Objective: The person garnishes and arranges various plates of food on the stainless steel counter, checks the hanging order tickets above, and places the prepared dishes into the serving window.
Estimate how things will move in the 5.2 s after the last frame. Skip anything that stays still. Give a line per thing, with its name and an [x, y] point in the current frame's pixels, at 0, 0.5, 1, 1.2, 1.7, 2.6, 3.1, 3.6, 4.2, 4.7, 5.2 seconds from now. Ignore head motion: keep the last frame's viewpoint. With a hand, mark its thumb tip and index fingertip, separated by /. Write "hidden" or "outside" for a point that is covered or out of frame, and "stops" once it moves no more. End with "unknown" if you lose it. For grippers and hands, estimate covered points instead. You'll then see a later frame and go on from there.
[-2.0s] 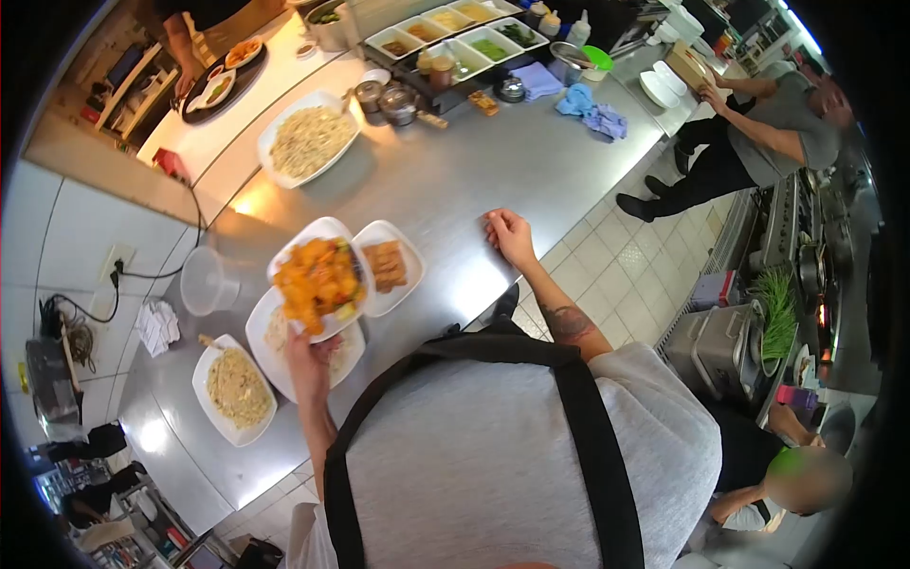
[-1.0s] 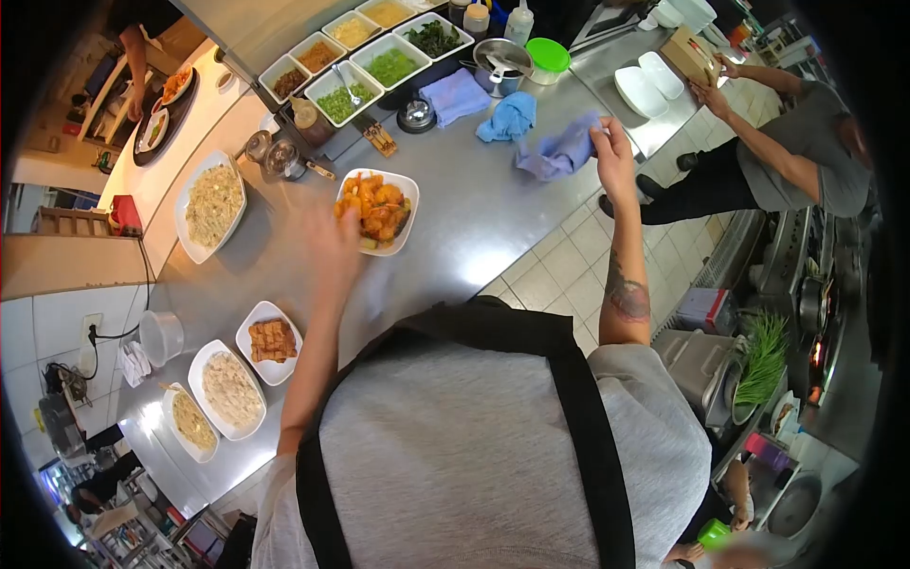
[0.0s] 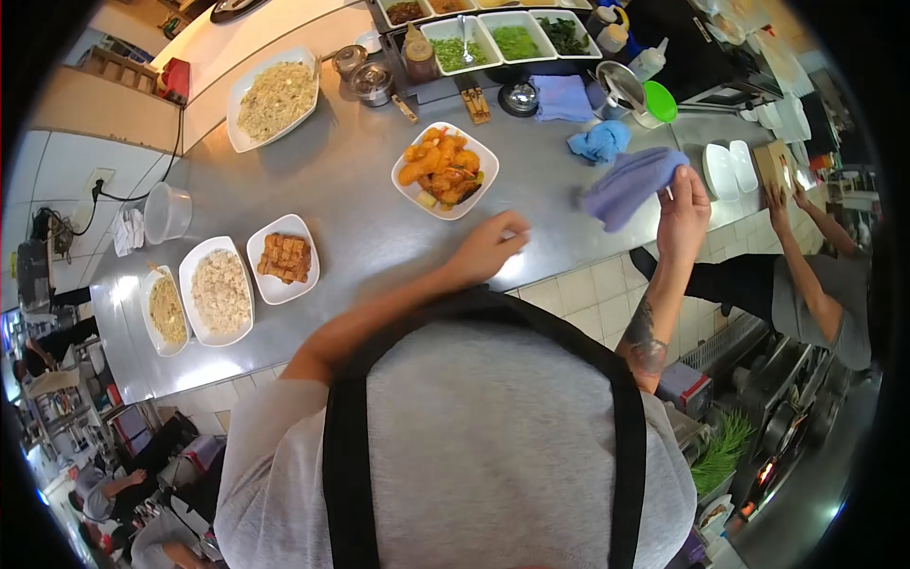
white bowl of orange fried pieces: [445, 171] [447, 167] [450, 169] [451, 169] [452, 169] [391, 192] [434, 158] stops
crumpled purple cloth: [630, 185] [575, 160] [563, 160] [563, 162] [548, 166] [525, 210] [563, 187] stops
metal garnish spoon: hidden hidden hidden hidden hidden hidden hidden hidden hidden outside [460, 66]
left hand: [526, 236]/[525, 227] [416, 196]/[411, 179] [414, 186]/[411, 166] [416, 185]/[413, 166] [416, 184]/[414, 166] [352, 212]/[352, 190] [373, 154]/[380, 154] [358, 187]/[365, 190] [361, 183]/[362, 182] [363, 186]/[363, 187] [275, 173]/[260, 164]
right hand: [683, 171]/[675, 165] [524, 154]/[524, 151] [483, 137]/[488, 136] [480, 140]/[487, 133] [494, 145]/[492, 139] [530, 223]/[513, 218] [587, 179]/[568, 151] outside outside outside [484, 69]/[484, 78]

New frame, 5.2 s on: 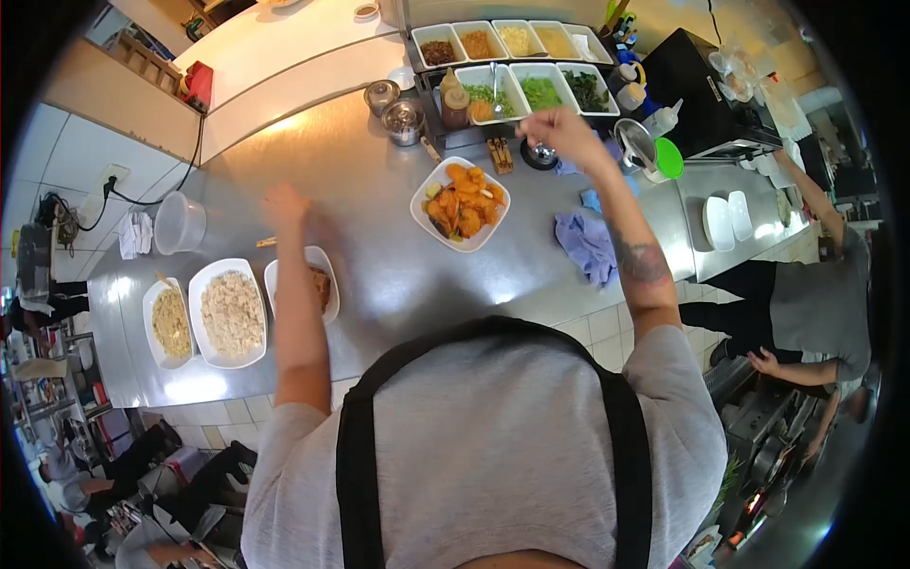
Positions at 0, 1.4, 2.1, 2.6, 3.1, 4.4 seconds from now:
crumpled purple cloth: [586, 248] [586, 248] [586, 248] [582, 244] [611, 261] [566, 277]
metal garnish spoon: [500, 121] [504, 74] hidden hidden hidden hidden
left hand: [302, 201]/[287, 189] [397, 205]/[394, 194] [492, 318]/[490, 275] [450, 265]/[461, 279] [461, 241]/[475, 256] [472, 297]/[482, 296]
right hand: [523, 127]/[521, 135] [516, 96]/[516, 100] [540, 259]/[528, 242] [601, 255]/[604, 244] [627, 250]/[626, 249] [567, 287]/[567, 269]

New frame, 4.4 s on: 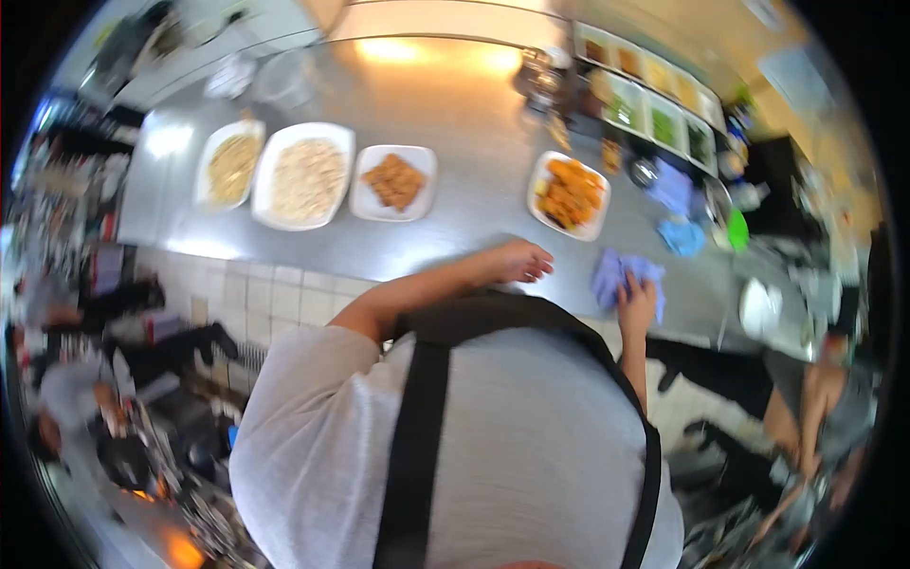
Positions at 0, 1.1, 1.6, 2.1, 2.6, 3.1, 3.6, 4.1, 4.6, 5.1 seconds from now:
crumpled purple cloth: [626, 280] [643, 264] stops
large plate of pale rice: [304, 176] [299, 177] [289, 198] [371, 186] [498, 129] [533, 128] [542, 128] [543, 125] [558, 111] [574, 104]
metal garnish spoon: hidden hidden hidden hidden hidden hidden hidden [635, 76] [658, 43] [631, 48]
left hand: [547, 257]/[553, 262] [278, 223]/[296, 212] [275, 247]/[283, 231] [346, 259]/[357, 246] [462, 178]/[453, 164] [498, 169]/[485, 157] [511, 165]/[495, 151] [510, 164]/[499, 150] [529, 145]/[525, 134] [546, 139]/[542, 120]
right hand: [623, 288]/[629, 273] [510, 225]/[533, 208] [657, 100]/[661, 99] [645, 63]/[644, 65] [658, 55]/[656, 56] [640, 59]/[641, 58] [639, 69]/[639, 70] [643, 77]/[642, 78] [674, 49]/[671, 50] [664, 57]/[660, 51]

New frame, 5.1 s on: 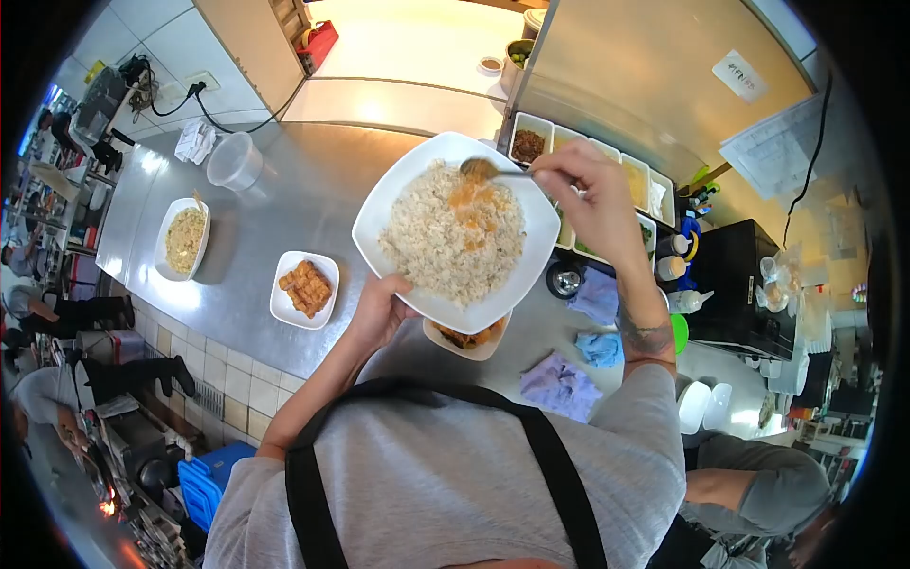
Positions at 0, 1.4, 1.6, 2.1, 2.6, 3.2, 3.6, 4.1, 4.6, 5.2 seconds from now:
large plate of pale rice: [455, 232] [435, 242] [441, 241] [442, 241] [425, 238] [400, 275] [397, 293] [399, 299] [303, 195] [315, 132]
metal garnish spoon: [498, 172] hidden [579, 160] [481, 172] [534, 98] hidden hidden hidden hidden hidden
left hand: [405, 282]/[418, 252] [389, 299]/[394, 269] [396, 294]/[405, 268] [397, 292]/[406, 266] [387, 302]/[384, 268] [364, 337]/[361, 296] [360, 351]/[358, 309] [355, 355]/[362, 310] [274, 231]/[289, 216] [294, 158]/[310, 152]
right hand: [544, 177]/[540, 168] [578, 165]/[584, 170] [592, 162]/[595, 166] [520, 180]/[516, 172] [563, 119]/[561, 110] [435, 172]/[431, 167] [378, 242]/[371, 235] [398, 215]/[400, 212] [526, 431]/[533, 413] [330, 358]/[341, 340]

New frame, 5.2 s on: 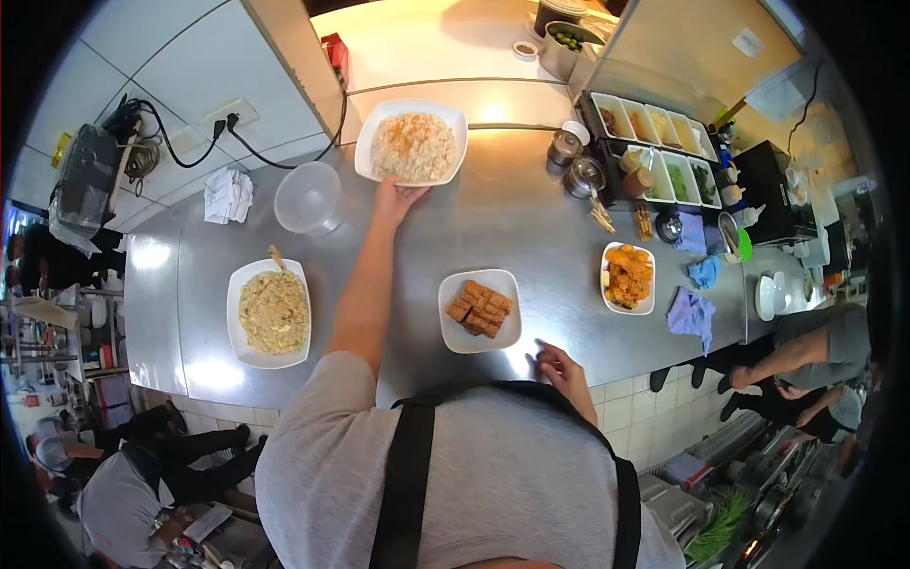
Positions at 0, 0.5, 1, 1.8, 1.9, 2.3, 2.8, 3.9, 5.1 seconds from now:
white bowl of orange fried pieces: [627, 277] [627, 277] [627, 277] [627, 277] [627, 278] [590, 251] [502, 178] [480, 155] [480, 155]
large plate of pale rice: [411, 144] [398, 131] stops
small plate of sliced fried rolls: [479, 310] [480, 284] [491, 133] [484, 106] stops
plate of yellow egg fried rice: [272, 313] [272, 313] [272, 313] [323, 283] [336, 271] [379, 240] [390, 225] stops
left hand: [402, 176]/[409, 167] [314, 202]/[323, 202] [270, 267]/[273, 250] [272, 310]/[270, 305] [284, 293]/[280, 287] [322, 259]/[320, 253] [331, 248]/[329, 239] [420, 365]/[414, 352] [420, 363]/[413, 352]
right hand: [545, 366]/[546, 344] [512, 309]/[508, 296] [513, 152]/[512, 149] [636, 324]/[630, 316] [654, 309]/[653, 299] [622, 279]/[619, 269] [531, 201]/[527, 189] unknown

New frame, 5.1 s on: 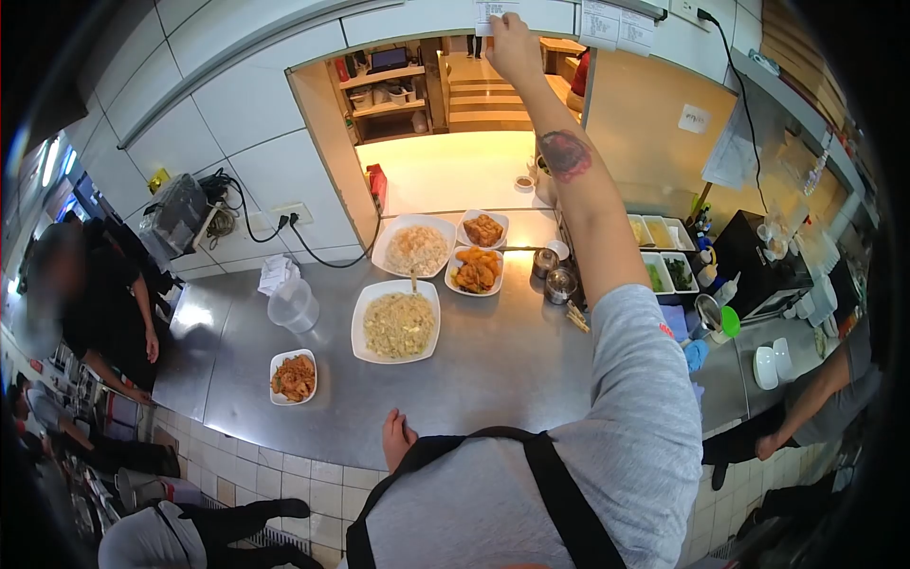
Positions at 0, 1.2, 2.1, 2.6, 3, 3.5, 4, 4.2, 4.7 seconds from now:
crumpled purple cloth: [698, 394] [698, 394] [698, 394] [698, 394] [698, 394] [698, 394] [698, 394] [698, 394] [664, 396]
white bowl of brown crumb-topped fried food: [293, 378] [293, 378] [290, 380] [335, 399] [447, 429] [526, 415] [534, 405] [538, 394] [538, 394]
left hand: [406, 427]/[402, 417] [405, 430]/[400, 417] [307, 390]/[321, 391] [346, 423]/[355, 431] [453, 464]/[460, 470] [532, 449]/[539, 456] [544, 438]/[549, 452] [552, 432]/[556, 445] [346, 488]/[345, 489]
right hand: [489, 43]/[493, 16] [479, 49]/[477, 15] [528, 369]/[529, 346] [520, 412]/[519, 395] [515, 422]/[512, 417] [570, 410]/[567, 403] [608, 392]/[609, 392] [638, 422]/[646, 418] [673, 398]/[680, 395]

